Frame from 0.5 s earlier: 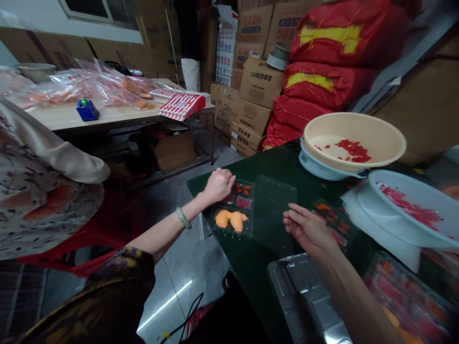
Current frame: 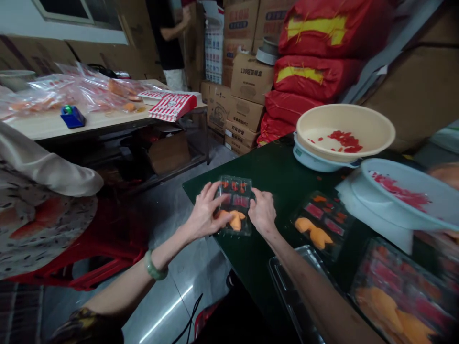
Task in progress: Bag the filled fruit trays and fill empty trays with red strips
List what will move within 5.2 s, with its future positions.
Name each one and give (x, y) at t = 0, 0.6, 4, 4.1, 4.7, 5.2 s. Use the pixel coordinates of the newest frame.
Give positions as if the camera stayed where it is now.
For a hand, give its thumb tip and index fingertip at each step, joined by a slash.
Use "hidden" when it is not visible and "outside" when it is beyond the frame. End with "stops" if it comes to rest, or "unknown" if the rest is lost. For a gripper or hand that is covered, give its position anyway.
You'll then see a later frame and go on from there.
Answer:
filled plastic fruit tray: (235, 204) (227, 202) (243, 189) stops
clear plastic tray lid: (235, 203) (228, 200) (243, 189) stops
filled plastic fruit tray: (402, 298) (402, 298) hidden hidden hidden (421, 300)
clear plastic bag: hidden hidden hidden hidden (385, 218) (398, 232)
left hand: (230, 216)/(229, 198) (224, 232)/(227, 211) (386, 220)/(387, 212) unknown
right hand: (253, 201)/(251, 190) (241, 205)/(243, 198) unknown

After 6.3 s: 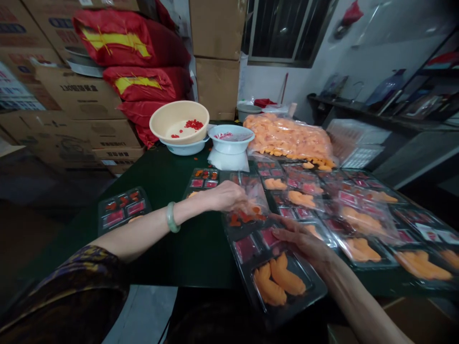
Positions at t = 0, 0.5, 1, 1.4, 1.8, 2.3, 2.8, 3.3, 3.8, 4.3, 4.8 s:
filled plastic fruit tray: (268, 260) (266, 262) (257, 271) (230, 281) (218, 300) (219, 283) (220, 289) (209, 255) (200, 242) (200, 237) (180, 247)
clear plastic bag: (248, 205) (254, 201) (249, 199) (230, 212) (213, 237) (209, 225) (217, 255) (207, 247) (197, 241) (198, 239) (179, 250)
left hand: (243, 204)/(245, 209) (239, 203)/(243, 203) (222, 208)/(221, 216) (193, 255)/(198, 262) (173, 290)/(185, 292) (177, 276)/(188, 275) (173, 326)/(182, 331) (168, 309)/(171, 317) (165, 315)/(159, 306) (156, 329)/(159, 331) (156, 282)/(162, 286)
right hand: (273, 233)/(266, 216) (276, 236)/(271, 212) (270, 246)/(270, 222) (245, 258)/(250, 240) (240, 300)/(245, 299) (228, 240)/(229, 241) (230, 291)/(238, 308) (214, 319)/(206, 281) (196, 290)/(201, 282) (199, 283)/(206, 297) (200, 299)/(191, 311)

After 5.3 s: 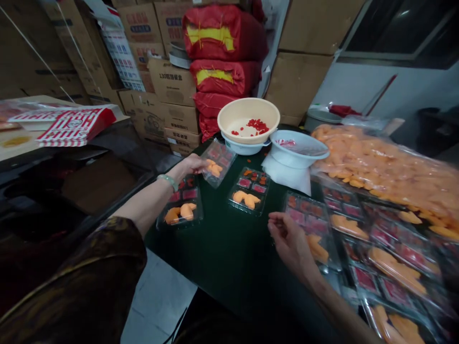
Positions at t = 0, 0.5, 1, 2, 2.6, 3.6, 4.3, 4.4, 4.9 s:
filled plastic fruit tray: (181, 202) (181, 209) (173, 242) (389, 260) (341, 248) outside outside outside (245, 342)
clear plastic tray lid: (181, 202) (181, 209) (173, 242) (389, 260) (341, 248) outside outside outside (245, 342)
filled plastic fruit tray: (218, 195) (215, 165) stops
clear plastic bag: (218, 196) (215, 165) stops
clear plastic bag: hidden hidden hidden (291, 177) (300, 180) (319, 240) (304, 236) (304, 237) (245, 252)
right hand: (271, 224)/(269, 218) (195, 210)/(196, 203) (181, 231)/(187, 221) (415, 257)/(404, 250) (354, 230)/(337, 221) outside/(340, 287) (341, 332)/(330, 277) (340, 332)/(332, 279) (276, 322)/(276, 293)

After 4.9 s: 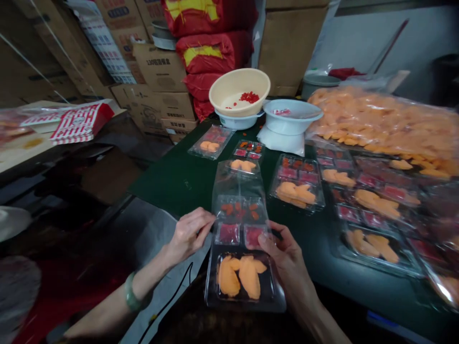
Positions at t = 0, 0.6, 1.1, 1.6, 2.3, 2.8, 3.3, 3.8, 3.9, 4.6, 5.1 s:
filled plastic fruit tray: (242, 250) (217, 224) (205, 200) (207, 200) (194, 198) (212, 130) (209, 148) (209, 139) stops
clear plastic tray lid: (242, 250) (215, 223) (203, 200) (205, 200) (193, 197) (213, 127) (208, 145) (207, 136) (207, 136) hidden hidden
clear plastic bag: (240, 196) (214, 211) (203, 205) (205, 204) (193, 202) (212, 129) (209, 148) (209, 138) stops
left hand: (212, 224)/(220, 224) (185, 254)/(190, 254) (179, 255)/(181, 254) (186, 246)/(183, 232) (181, 221)/(183, 225) (199, 136)/(201, 135) (196, 149)/(198, 150) (192, 141)/(192, 146) (190, 145)/(189, 147) (290, 174)/(291, 170) (288, 174)/(289, 168)
right hand: (264, 235)/(267, 224) (237, 266)/(226, 239) (214, 225)/(217, 232) (214, 226)/(214, 229) (215, 235)/(205, 241) (279, 185)/(272, 181) (238, 171)/(235, 172) (213, 156)/(216, 149) (208, 156)/(210, 151) (313, 181)/(314, 179) (302, 166)/(305, 168)

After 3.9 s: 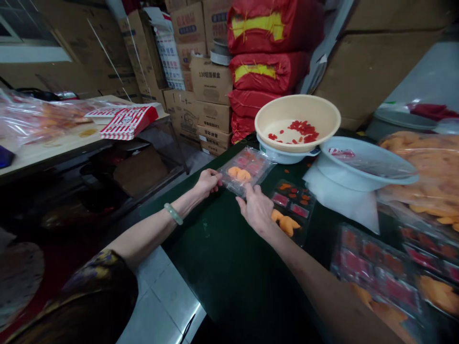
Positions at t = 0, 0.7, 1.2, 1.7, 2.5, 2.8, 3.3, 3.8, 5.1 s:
filled plastic fruit tray: (377, 279) (372, 284) (367, 282) outside outside outside outside outside outside
clear plastic bag: hidden hidden hidden (352, 201) (369, 203) (399, 247) (407, 331) outside (272, 332)
left hand: (221, 174)/(220, 175) (368, 276)/(369, 265) (361, 269)/(361, 254) (338, 208)/(337, 212) (377, 197)/(361, 197) (394, 266)/(369, 252) (374, 324)/(347, 315) (355, 342)/(337, 335) outside
right hand: (241, 196)/(244, 188) (413, 303)/(412, 296) (397, 274)/(404, 280) outside outside outside outside outside outside

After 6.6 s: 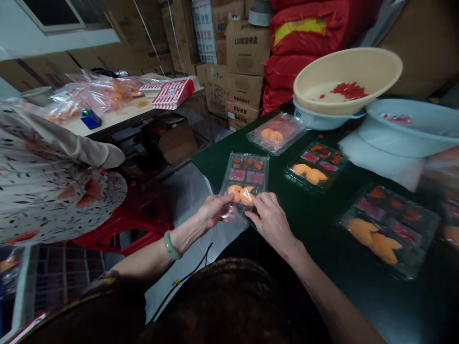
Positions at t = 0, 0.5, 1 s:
filled plastic fruit tray: (244, 183) (243, 161) (279, 122)
clear plastic bag: (242, 187) (241, 169) (279, 123)
left hand: (232, 192)/(231, 202) (227, 175)/(225, 182) (269, 119)/(263, 123)
right hand: (252, 211)/(252, 210) (277, 235)/(264, 211) (454, 252)/(449, 246)

